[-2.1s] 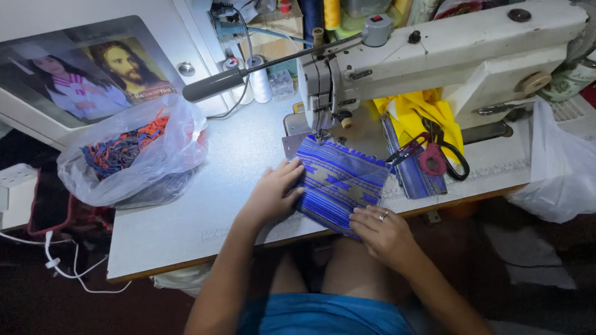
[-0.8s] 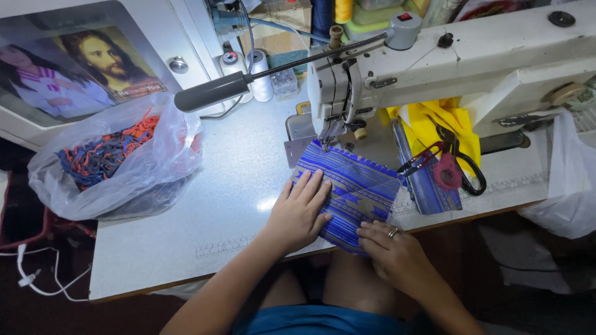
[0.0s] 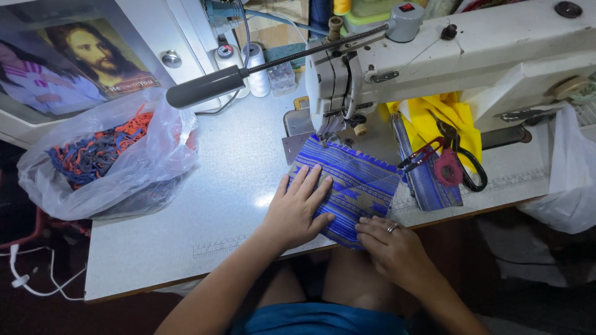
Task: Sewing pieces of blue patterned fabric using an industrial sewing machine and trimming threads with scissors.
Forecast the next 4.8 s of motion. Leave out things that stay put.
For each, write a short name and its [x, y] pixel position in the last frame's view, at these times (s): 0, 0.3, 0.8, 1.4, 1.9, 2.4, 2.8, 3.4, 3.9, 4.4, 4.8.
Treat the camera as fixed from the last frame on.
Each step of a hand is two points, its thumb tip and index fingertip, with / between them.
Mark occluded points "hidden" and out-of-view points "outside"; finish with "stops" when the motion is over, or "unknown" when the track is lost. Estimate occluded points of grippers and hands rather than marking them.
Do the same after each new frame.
blue patterned fabric pouch: [343, 191] [341, 186] [338, 175] [334, 163] [328, 154] [322, 145] [317, 135] [312, 124] [306, 117] stops
left hand: [335, 215]/[330, 177] [333, 211]/[328, 172] [328, 200]/[325, 164] [324, 186]/[321, 152] [316, 176]/[313, 141] [312, 164]/[309, 131] [310, 154]/[308, 123] [307, 141]/[305, 111] [312, 168]/[318, 155] [321, 159]/[320, 152] [317, 165]/[317, 161]
right hand: [369, 243]/[357, 237] [368, 236]/[355, 231] [356, 224]/[353, 225] [350, 212]/[348, 210] [344, 199]/[339, 199] [343, 185]/[333, 186] [343, 173]/[334, 176] [337, 159]/[331, 164] [337, 153]/[331, 156] [332, 154]/[330, 149] [337, 159]/[331, 157]

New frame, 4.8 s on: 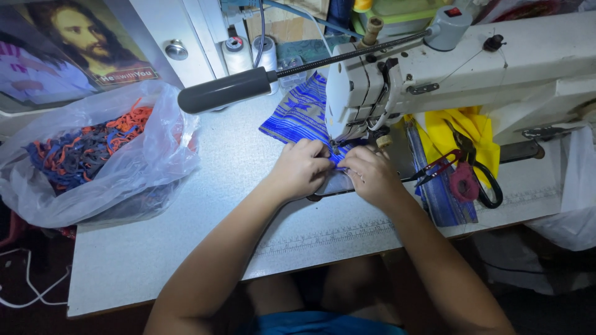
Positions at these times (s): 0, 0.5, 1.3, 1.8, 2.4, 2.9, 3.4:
left hand: [325, 174]/[326, 170] [325, 185]/[329, 170] [328, 186]/[329, 162] [327, 179]/[327, 153] [325, 167]/[327, 151] [323, 164]/[327, 155] [323, 168]/[328, 156]
right hand: [347, 169]/[341, 166] [358, 176]/[343, 173] [357, 171]/[342, 167] [353, 168]/[338, 161] [348, 159]/[342, 157] [346, 157]/[343, 156] [349, 164]/[342, 160]

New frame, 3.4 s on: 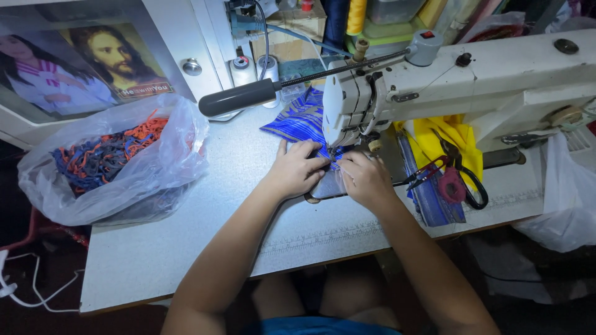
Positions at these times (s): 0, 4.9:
right hand: [346, 168]/[339, 165] outside/[591, 92]

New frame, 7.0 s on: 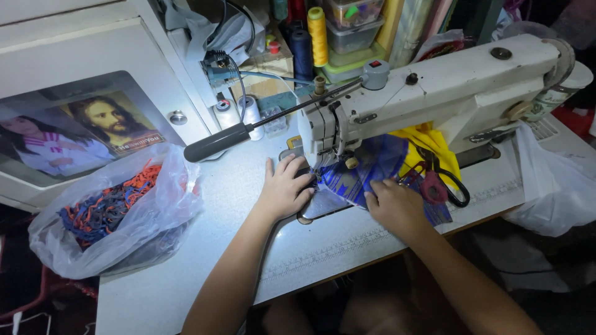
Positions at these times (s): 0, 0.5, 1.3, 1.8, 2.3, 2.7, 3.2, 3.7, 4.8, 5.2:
blue patterned fabric pouch: [365, 169] [369, 183] [366, 185] stops
left hand: [312, 191]/[312, 178] [310, 190]/[312, 178] [312, 217]/[312, 195] [337, 249]/[326, 206] [320, 242]/[328, 206] [313, 234]/[318, 205] [332, 226]/[321, 197] [335, 225]/[328, 207] [328, 229]/[323, 200] [332, 227]/[327, 202]
right hand: [366, 197]/[372, 187] [359, 221]/[371, 208] [356, 220]/[350, 206] [350, 236]/[340, 216] [329, 212]/[335, 198] [329, 209]/[338, 208] [337, 198]/[342, 207] [336, 196]/[329, 192] [341, 202]/[338, 200] [336, 206]/[331, 199]

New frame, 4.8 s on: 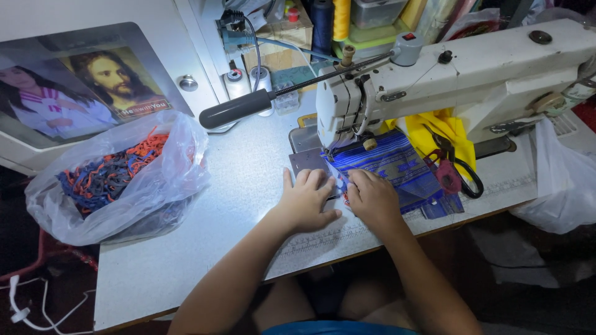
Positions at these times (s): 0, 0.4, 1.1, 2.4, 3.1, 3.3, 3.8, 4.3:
blue patterned fabric pouch: [381, 172] [380, 172] [381, 172] [379, 175] [376, 164] [376, 161] stops
left hand: [340, 211]/[334, 182] [343, 210]/[338, 184] [335, 206]/[334, 181] [329, 206]/[328, 179] [328, 186]/[325, 167] stops
right hand: [352, 185]/[349, 183] [348, 189]/[342, 182] [343, 202]/[338, 186] [336, 202]/[336, 181] [335, 189]/[334, 170] stops

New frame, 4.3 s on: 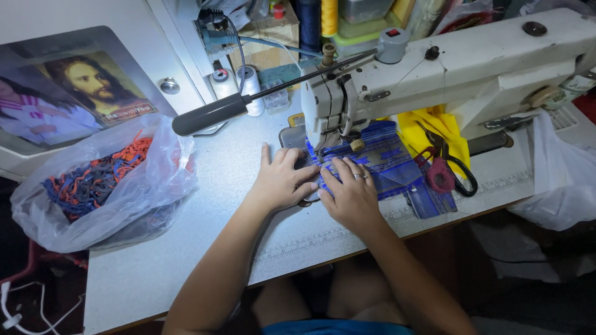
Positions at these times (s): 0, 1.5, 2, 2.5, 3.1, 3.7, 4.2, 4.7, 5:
right hand: [323, 190]/[323, 172] [329, 193]/[325, 176] [330, 192]/[327, 175] [342, 188]/[335, 180] [349, 188]/[340, 185] [343, 189]/[330, 178] [341, 189]/[330, 177] [343, 188]/[333, 176] [373, 178]/[367, 174]

